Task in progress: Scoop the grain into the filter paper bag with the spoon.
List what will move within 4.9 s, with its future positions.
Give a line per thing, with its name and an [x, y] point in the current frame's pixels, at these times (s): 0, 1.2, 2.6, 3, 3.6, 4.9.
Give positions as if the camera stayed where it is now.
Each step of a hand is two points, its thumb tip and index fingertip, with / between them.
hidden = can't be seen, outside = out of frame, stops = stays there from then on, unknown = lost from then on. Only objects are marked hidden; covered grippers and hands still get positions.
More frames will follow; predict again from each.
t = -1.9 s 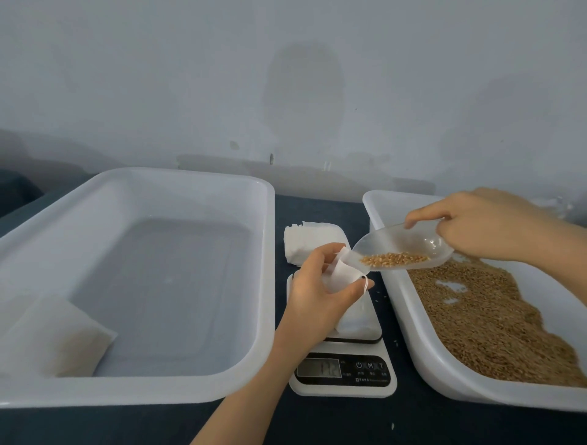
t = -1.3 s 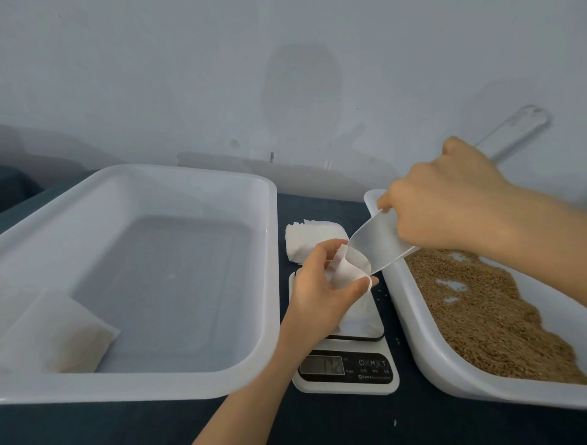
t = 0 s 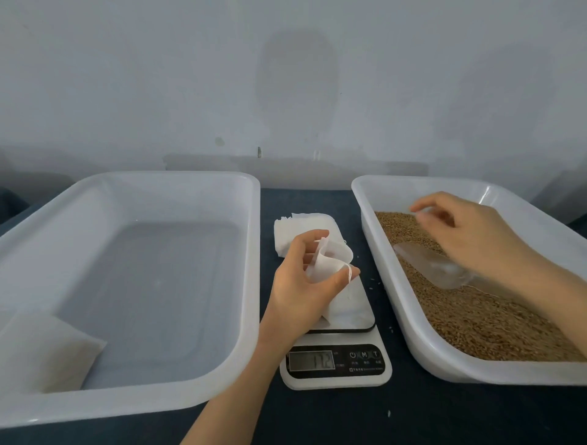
clear plastic scoop: [459, 273] [458, 275] [478, 285] [475, 271] [430, 233] [417, 185]
left hand: [358, 268]/[333, 231] [314, 249]/[321, 250] [310, 250]/[319, 252] [312, 251]/[321, 252] [318, 253]/[327, 252] [314, 248]/[322, 252]
right hand: [412, 211]/[401, 206] [468, 275]/[468, 261] [489, 280]/[484, 293] [490, 272]/[465, 254] [433, 210]/[415, 213] [426, 159]/[434, 179]

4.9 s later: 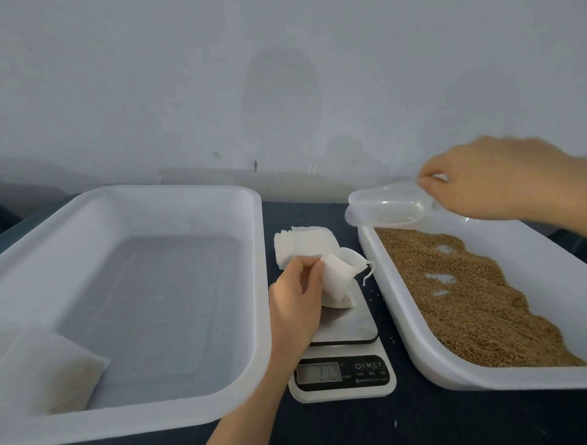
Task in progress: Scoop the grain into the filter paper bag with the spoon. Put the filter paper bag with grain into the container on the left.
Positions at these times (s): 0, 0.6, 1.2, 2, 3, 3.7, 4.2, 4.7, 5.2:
clear plastic scoop: [417, 203] [448, 281] hidden hidden hidden hidden hidden hidden hidden
left hand: [319, 262]/[327, 266] [315, 259]/[322, 264] [313, 260]/[319, 261] [328, 282]/[323, 261] [312, 265]/[323, 272] [312, 265]/[322, 271] [334, 280]/[328, 267] [341, 276]/[340, 266] [341, 270]/[336, 261]
right hand: [425, 179]/[432, 197] [428, 283]/[439, 272] [337, 266]/[336, 251] [336, 263]/[337, 261] [341, 260]/[341, 258] [339, 260]/[341, 258] [341, 260]/[342, 259] [342, 259]/[339, 247] [349, 263]/[355, 260]

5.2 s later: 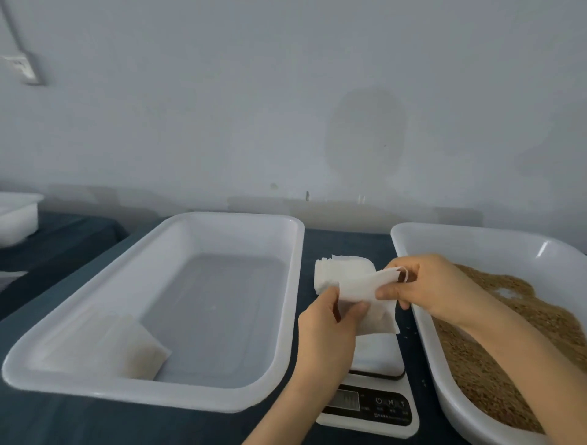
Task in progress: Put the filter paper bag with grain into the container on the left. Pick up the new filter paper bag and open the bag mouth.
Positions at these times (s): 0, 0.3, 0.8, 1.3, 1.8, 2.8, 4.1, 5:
white filter paper bag: [369, 302] [362, 313] [149, 341] [154, 351] stops
white filter paper bag: hidden hidden hidden hidden hidden [360, 266] [398, 299] [364, 275]
left hand: [364, 300]/[360, 292] [356, 286]/[359, 288] [145, 328]/[141, 343] [140, 308]/[141, 298] [350, 299]/[354, 275] [340, 259]/[340, 265] [372, 289]/[376, 288] [353, 276]/[361, 285]
right hand: [372, 295]/[377, 293] [369, 287]/[361, 286] [387, 270]/[376, 266] [363, 294]/[357, 298] [378, 273]/[372, 279] [376, 274]/[369, 281] [383, 259]/[377, 254] [371, 268]/[371, 266]

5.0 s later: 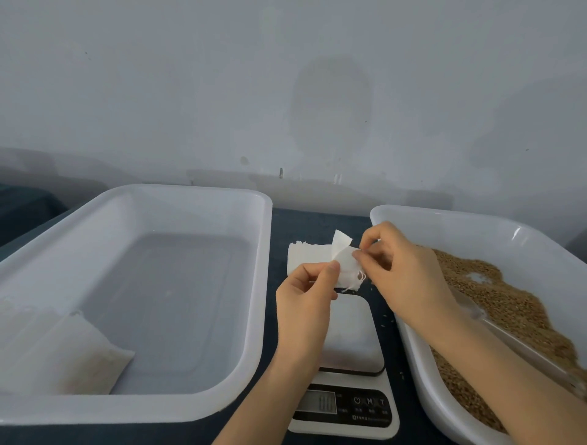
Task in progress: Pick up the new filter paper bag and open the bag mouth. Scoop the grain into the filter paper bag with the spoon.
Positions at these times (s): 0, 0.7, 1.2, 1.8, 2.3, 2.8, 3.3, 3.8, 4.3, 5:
clear plastic scoop: [479, 317] [479, 317] [479, 317] [479, 317] [470, 315] [481, 313] [482, 334] [475, 315] [473, 294] [474, 269]
white filter paper bag: [347, 262] [348, 260] [355, 265] [347, 285] [328, 290] stops
left hand: [333, 264]/[343, 274] [315, 256]/[325, 259] [376, 295]/[330, 232] [373, 304]/[348, 260] [348, 305]/[323, 268] [349, 308]/[328, 272] [349, 307]/[330, 272] [349, 307]/[326, 271] [352, 309]/[329, 271] [351, 311]/[329, 265]
right hand: [354, 255]/[355, 253] [352, 260]/[346, 258] [361, 273]/[354, 266] [385, 238]/[374, 246] [457, 310]/[494, 339] [485, 317]/[505, 329] [482, 325]/[496, 343] [476, 300]/[499, 328] [481, 289]/[465, 299] [480, 254]/[462, 259]

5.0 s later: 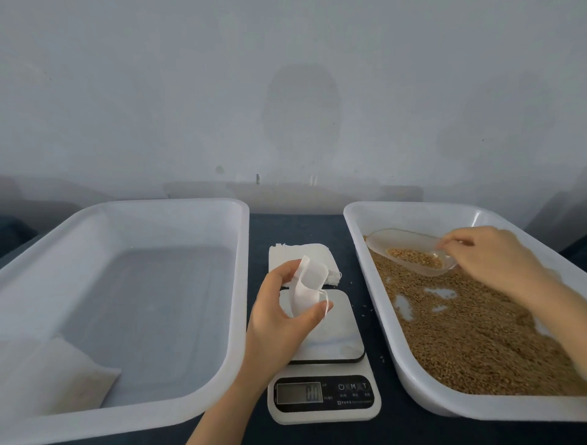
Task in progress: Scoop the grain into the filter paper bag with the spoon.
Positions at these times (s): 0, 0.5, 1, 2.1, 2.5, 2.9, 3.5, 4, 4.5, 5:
clear plastic scoop: [435, 254] [403, 254] [393, 263] [341, 230] [438, 251] [449, 285] [451, 288] [452, 299] stops
white filter paper bag: [309, 287] [313, 290] [321, 297] [310, 299] stops
left hand: [329, 304]/[305, 264] [337, 309]/[314, 265] [352, 320]/[324, 268] [336, 304]/[311, 275] [334, 301]/[309, 271] [337, 304]/[313, 261] stops
right hand: [442, 240]/[427, 246] [402, 230]/[395, 249] [391, 225]/[384, 247] [366, 193]/[372, 212] [461, 234]/[447, 235] [449, 259]/[433, 255] [459, 259]/[434, 255] [452, 272]/[427, 270] [448, 278]/[426, 279] [453, 285]/[432, 286]

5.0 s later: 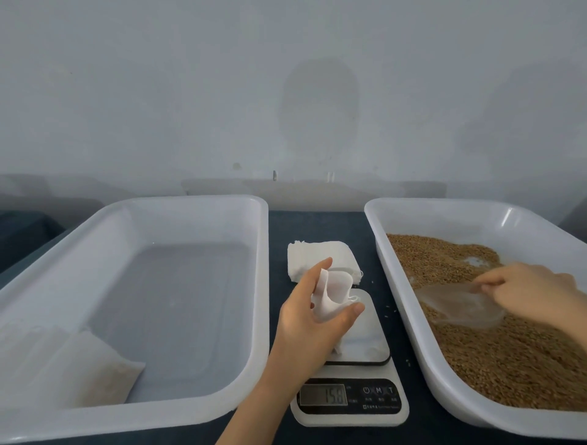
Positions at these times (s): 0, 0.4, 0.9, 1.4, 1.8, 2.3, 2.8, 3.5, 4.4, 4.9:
clear plastic scoop: [479, 303] [478, 306] [481, 307] [484, 299] [483, 298] [481, 288] [464, 250] [415, 258] [387, 218] [471, 252]
left hand: [364, 303]/[336, 257] [366, 303]/[337, 257] [365, 303]/[336, 258] [366, 304]/[338, 258] [366, 304]/[339, 261] [368, 306]/[341, 262] [372, 309]/[345, 260] [369, 309]/[348, 267] [366, 300]/[342, 275] [364, 298]/[342, 276]
right hand: [484, 287]/[460, 287] [486, 292]/[461, 295] [485, 292]/[465, 299] [500, 292]/[472, 288] [493, 286]/[467, 281] [487, 281]/[464, 274] [459, 236]/[439, 232] [420, 228]/[395, 243] [389, 219]/[380, 235] [498, 233]/[478, 237]

